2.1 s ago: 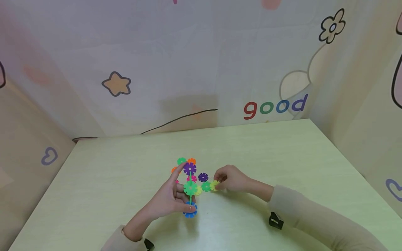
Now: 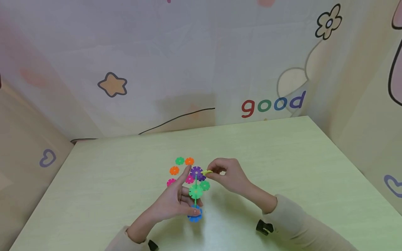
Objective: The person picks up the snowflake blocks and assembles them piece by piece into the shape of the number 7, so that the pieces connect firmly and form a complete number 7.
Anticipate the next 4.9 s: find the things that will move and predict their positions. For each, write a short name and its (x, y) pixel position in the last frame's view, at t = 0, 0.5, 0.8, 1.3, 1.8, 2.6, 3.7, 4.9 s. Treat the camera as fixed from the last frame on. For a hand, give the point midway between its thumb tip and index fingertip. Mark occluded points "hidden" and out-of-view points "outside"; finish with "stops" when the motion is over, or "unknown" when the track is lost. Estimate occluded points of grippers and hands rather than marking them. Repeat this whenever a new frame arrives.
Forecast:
multicolored snowflake block assembly: (196, 192) (196, 191) (196, 193) (194, 191) (187, 190) (180, 189) stops
yellow snowflake block: (207, 172) (206, 171) (206, 172) (204, 171) (197, 170) (191, 169) stops
purple snowflake block: (202, 177) (202, 177) (202, 177) (202, 177) (202, 177) (202, 177) (204, 174) (212, 169)
left hand: (198, 181) (199, 183) (199, 183) (197, 183) (190, 180) (183, 180) stops
right hand: (208, 171) (208, 171) (208, 172) (206, 169) (211, 163) (204, 166) (205, 170) (212, 165)

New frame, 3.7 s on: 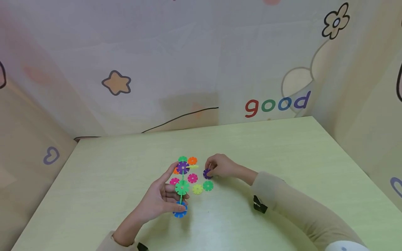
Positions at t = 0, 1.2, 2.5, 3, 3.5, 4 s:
purple snowflake block: (207, 174) (217, 169) (213, 166) (209, 167) stops
right hand: (208, 169) (216, 165) (213, 161) stops

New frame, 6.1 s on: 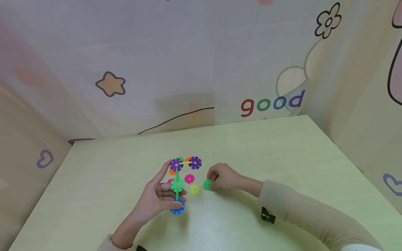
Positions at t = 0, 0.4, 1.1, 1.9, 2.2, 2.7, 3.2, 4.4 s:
multicolored snowflake block assembly: (177, 185) (178, 185) (179, 186) (182, 187) (182, 188) (182, 196) (185, 200) (178, 206)
yellow snowflake block: (186, 162) (187, 163) (188, 165) (190, 165) (190, 167) (188, 173) (188, 176) (182, 181)
purple snowflake block: (195, 162) (196, 163) (198, 164) (199, 165) (200, 167) (197, 172) (197, 174) (192, 181)
green snowflake block: (208, 185) (210, 178) (212, 163) (212, 165) (211, 166) (209, 170) (209, 171) (204, 179)
right hand: (210, 180) (212, 175) (214, 162) (213, 163) (212, 164) (209, 167) (210, 170) (204, 177)

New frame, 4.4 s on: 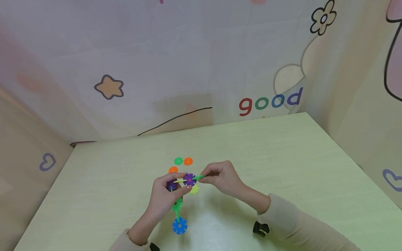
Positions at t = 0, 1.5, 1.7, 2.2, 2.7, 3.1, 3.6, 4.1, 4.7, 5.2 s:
multicolored snowflake block assembly: (177, 205) (166, 205) (166, 204) (165, 202) (166, 201) stops
yellow snowflake block: (180, 181) (171, 182) (171, 181) (170, 180) (171, 179) stops
purple snowflake block: (190, 180) (182, 180) (182, 180) (181, 179) (181, 178) stops
green snowflake block: (199, 178) (192, 178) (191, 178) stops
orange snowflake block: (188, 161) (188, 161) (188, 161) (187, 161) (192, 161) (195, 160) (199, 164) (202, 167) (202, 172) (201, 173)
left hand: (193, 178) (185, 177) (185, 177) stops
right hand: (201, 176) (194, 154) (192, 154) (189, 158) (195, 157) (196, 157) (200, 161) (203, 163) (203, 168) (201, 168)

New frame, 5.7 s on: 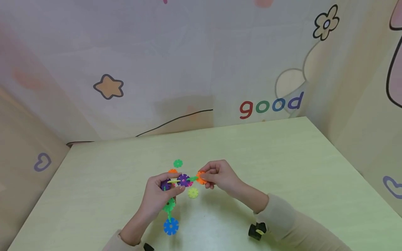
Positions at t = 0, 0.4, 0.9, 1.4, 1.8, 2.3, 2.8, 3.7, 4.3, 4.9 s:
multicolored snowflake block assembly: (169, 204) (169, 205) (168, 205) (162, 207) (151, 207) (142, 201) (139, 200) (141, 201) (143, 203) (146, 206)
yellow snowflake block: (173, 181) (173, 182) (173, 182) (166, 183) (155, 183) (144, 177) (140, 176) (145, 177) (147, 179) (151, 182)
purple snowflake block: (183, 181) (182, 180) (183, 181) (176, 182) (165, 181) (153, 174) (151, 173) (155, 175) (158, 177) (162, 180)
green snowflake block: (193, 178) (192, 178) (193, 179) (187, 180) (175, 179) (163, 171) (159, 169) (164, 172) (167, 174) (171, 177)
orange snowflake block: (202, 177) (201, 177) (201, 177) (196, 178) (185, 177) (172, 167) (168, 165) (173, 169) (177, 171) (181, 175)
yellow snowflake block: (193, 192) (193, 192) (193, 192) (193, 192) (193, 192) (193, 192) (192, 192) (195, 192) (200, 185) (201, 180)
left hand: (186, 178) (186, 177) (187, 179) (180, 179) (169, 179) (159, 172) (156, 170) (161, 173) (164, 174) (167, 177)
right hand: (202, 172) (200, 171) (201, 172) (203, 166) (205, 171) (199, 181) (195, 187) (199, 189) (203, 181) (202, 178)

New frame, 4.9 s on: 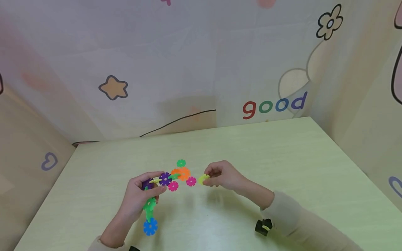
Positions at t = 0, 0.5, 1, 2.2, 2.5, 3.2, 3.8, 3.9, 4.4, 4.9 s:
multicolored snowflake block assembly: (150, 205) (152, 206) (154, 207) (165, 214) (170, 218) (168, 219) (166, 220) (165, 221) (153, 222) (149, 223)
yellow snowflake block: (155, 181) (159, 183) (160, 183) (171, 191) (174, 197) hidden hidden hidden hidden hidden
purple snowflake block: (165, 179) (169, 181) (170, 182) (180, 189) (182, 192) (180, 190) (177, 190) (174, 189) (162, 190) (158, 190)
green snowflake block: (175, 176) (178, 179) (180, 179) (189, 186) (191, 189) (189, 191) (185, 189) (183, 189) (171, 189) (167, 189)
orange snowflake block: (184, 174) (187, 177) (189, 178) (198, 183) (199, 185) (198, 187) (194, 187) (192, 186) (179, 185) (175, 186)
yellow snowflake block: (204, 179) (204, 174) (201, 173) (208, 179) (209, 180) (207, 183) (203, 182) (202, 180) (188, 180) (184, 180)
left hand: (171, 176) (174, 179) (175, 179) (181, 182) (185, 188) (197, 185) (193, 184) (191, 183) (179, 183) (176, 183)
right hand: (205, 177) (205, 172) (202, 172) (209, 177) (210, 179) (209, 182) (206, 179) (206, 176) (202, 171) (198, 174)

